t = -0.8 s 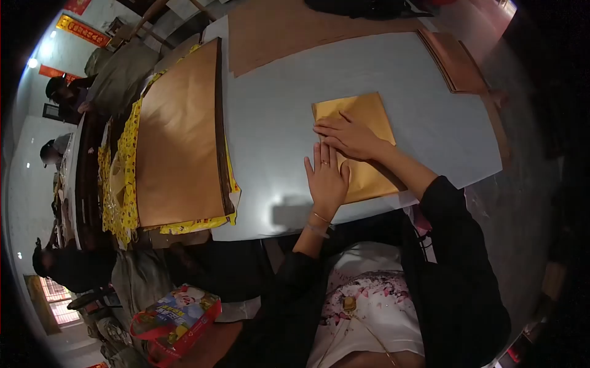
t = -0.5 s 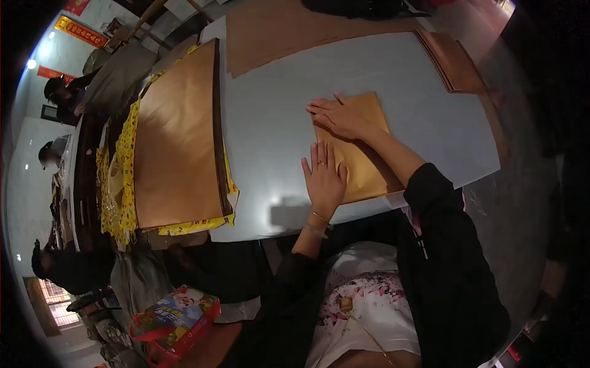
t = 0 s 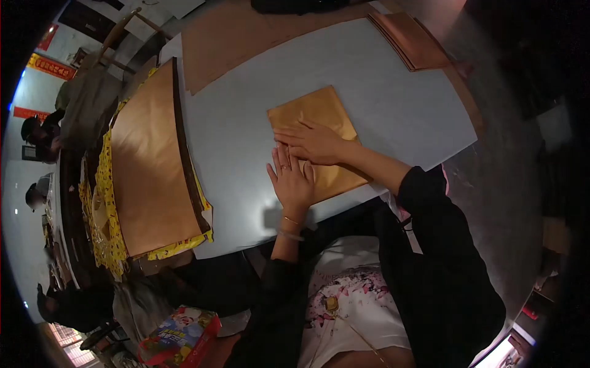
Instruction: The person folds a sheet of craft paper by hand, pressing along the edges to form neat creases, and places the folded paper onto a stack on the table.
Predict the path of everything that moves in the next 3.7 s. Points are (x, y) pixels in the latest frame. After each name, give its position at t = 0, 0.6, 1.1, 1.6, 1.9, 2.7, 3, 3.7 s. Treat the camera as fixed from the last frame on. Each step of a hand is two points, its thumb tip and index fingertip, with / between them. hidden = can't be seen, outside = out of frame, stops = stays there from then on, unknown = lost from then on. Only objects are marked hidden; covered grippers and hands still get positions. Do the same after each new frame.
left hand: (308, 164)/(290, 146) (310, 163)/(289, 146) (310, 162)/(290, 143) (309, 162)/(288, 144) (309, 163)/(288, 145) (305, 165)/(282, 149) (291, 158)/(280, 156) (297, 162)/(303, 153)
right hand: (292, 154)/(278, 139) (305, 152)/(297, 127) (332, 140)/(336, 113) (315, 173)/(317, 145) (334, 165)/(337, 137) (365, 145)/(371, 131) (361, 179)/(369, 164) (358, 153)/(352, 145)

